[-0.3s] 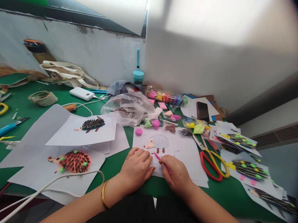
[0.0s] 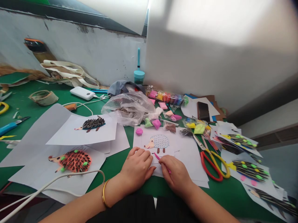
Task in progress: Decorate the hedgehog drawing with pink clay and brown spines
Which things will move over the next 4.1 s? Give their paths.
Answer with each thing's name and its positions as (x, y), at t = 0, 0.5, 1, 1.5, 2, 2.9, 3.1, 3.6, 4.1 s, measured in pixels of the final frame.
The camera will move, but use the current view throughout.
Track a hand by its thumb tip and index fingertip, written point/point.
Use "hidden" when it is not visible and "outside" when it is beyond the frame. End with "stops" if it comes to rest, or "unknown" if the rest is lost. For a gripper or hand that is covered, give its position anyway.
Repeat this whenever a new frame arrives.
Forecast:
pink clay sculpting tool: (162, 162) (161, 163) (165, 163) (176, 160) (176, 161) (174, 162) (175, 164) (183, 147) (183, 145)
left hand: (154, 166)/(152, 161) (155, 167)/(155, 154) (155, 167)/(154, 156) (156, 166)/(154, 157) (157, 164)/(152, 160) (156, 163)/(152, 159) (156, 162)/(152, 160) (149, 157)/(150, 159) (149, 155)/(151, 157)
right hand: (163, 165)/(159, 165) (162, 166)/(157, 165) (166, 164)/(161, 163) (176, 159)/(172, 162) (175, 161)/(171, 163) (173, 164)/(169, 162) (174, 165)/(169, 164) (185, 157)/(180, 149) (176, 160)/(164, 154)

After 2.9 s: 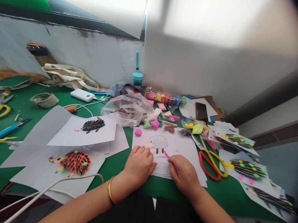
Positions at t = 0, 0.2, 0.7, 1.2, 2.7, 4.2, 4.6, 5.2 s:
pink clay sculpting tool: (171, 161) (171, 162) (180, 147) (180, 142) stops
tiny strip of black clay: (176, 151) (176, 151) (176, 151) hidden (169, 144) (172, 141) stops
left hand: (155, 163)/(151, 159) (154, 162)/(151, 160) (148, 157)/(149, 159) (148, 155)/(150, 157) (165, 146)/(168, 147) (178, 185)/(175, 165) stops
right hand: (171, 163)/(167, 162) (172, 164)/(168, 163) (184, 157)/(178, 149) (174, 160)/(162, 154) (172, 144)/(170, 144) (178, 145)/(171, 141) (181, 148)/(175, 139) (177, 148)/(172, 141)

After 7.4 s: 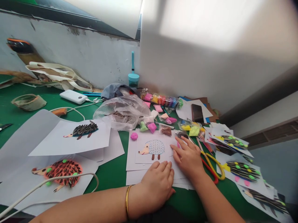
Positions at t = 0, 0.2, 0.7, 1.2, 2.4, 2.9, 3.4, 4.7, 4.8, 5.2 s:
pink clay sculpting tool: (178, 146) (178, 146) (178, 146) (180, 150) (180, 152) (178, 152) (178, 152) (170, 168) (170, 168) (169, 172)
left hand: (176, 191)/(173, 171) (176, 191)/(173, 171) (176, 191)/(173, 171) (174, 191)/(172, 172) (154, 149)/(154, 148) (154, 150)/(155, 151) (155, 150)/(155, 151) (157, 169)/(157, 168) stops
right hand: (175, 150)/(171, 147) (175, 149)/(171, 147) (176, 145)/(174, 144) (181, 151)/(180, 149) (178, 150)/(174, 148) (177, 150)/(172, 148) (178, 150)/(173, 147) (166, 165)/(159, 162) stops

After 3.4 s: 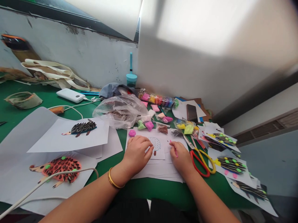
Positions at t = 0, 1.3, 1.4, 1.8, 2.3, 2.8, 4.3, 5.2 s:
pink clay sculpting tool: (174, 149) (167, 163) (166, 163) (165, 166) (164, 167) (164, 167) (173, 162) hidden
left hand: (152, 147)/(153, 148) (154, 165)/(154, 164) (154, 165)/(154, 164) (154, 165)/(153, 164) (154, 164)/(153, 164) (154, 164)/(153, 164) (159, 169)/(158, 154) (142, 156)/(144, 136)
right hand: (174, 148)/(169, 145) (163, 161)/(156, 158) (162, 162)/(155, 159) (162, 163)/(154, 159) (162, 163)/(154, 159) (162, 163)/(154, 159) (166, 158)/(160, 153) (173, 145)/(169, 140)

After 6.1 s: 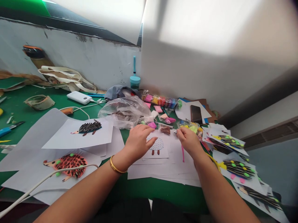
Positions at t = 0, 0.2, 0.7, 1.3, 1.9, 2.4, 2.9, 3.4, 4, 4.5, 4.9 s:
small bag of black clay: (178, 131) (177, 131) (173, 133) (168, 136) (161, 141) (163, 141) (178, 134) (179, 134) (180, 135) stops
left hand: (156, 137)/(155, 131) (160, 138)/(158, 133) (157, 140)/(156, 142) (158, 141)/(157, 141) (157, 139)/(157, 139) (159, 143)/(160, 137) (145, 128)/(146, 126) (148, 146)/(153, 135) (145, 144)/(151, 136) (145, 140)/(150, 134) (149, 139)/(150, 134)
right hand: (177, 130)/(178, 136) (163, 135)/(160, 136) (170, 138)/(164, 133) (168, 139)/(166, 134) (161, 143)/(159, 138) (162, 141)/(160, 138) (177, 135)/(175, 131) (165, 143)/(160, 141) (181, 137)/(177, 129) (178, 134)/(175, 127) (165, 130)/(164, 128)

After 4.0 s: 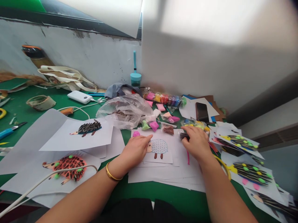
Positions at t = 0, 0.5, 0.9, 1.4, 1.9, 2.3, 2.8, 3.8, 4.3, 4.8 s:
pink clay ball: (136, 134) (136, 134) (136, 134) (136, 134) (139, 134) (142, 134) (145, 134) hidden hidden hidden
small bag of brown clay: (168, 129) (168, 129) (167, 128) (160, 141) (171, 128) (175, 127) stops
left hand: (147, 145)/(153, 137) (147, 141)/(152, 134) (151, 140)/(152, 135) (154, 142)/(153, 144) (143, 133)/(145, 128) (136, 136)/(140, 132) (147, 130)/(146, 131) unknown
right hand: (185, 137)/(181, 128) (182, 134)/(179, 126) (168, 130)/(167, 128) (157, 144)/(158, 138) (172, 132)/(171, 122) (170, 136)/(165, 132) (170, 140)/(163, 137) (145, 176)/(143, 149) (147, 173)/(145, 144) (156, 164)/(152, 134)

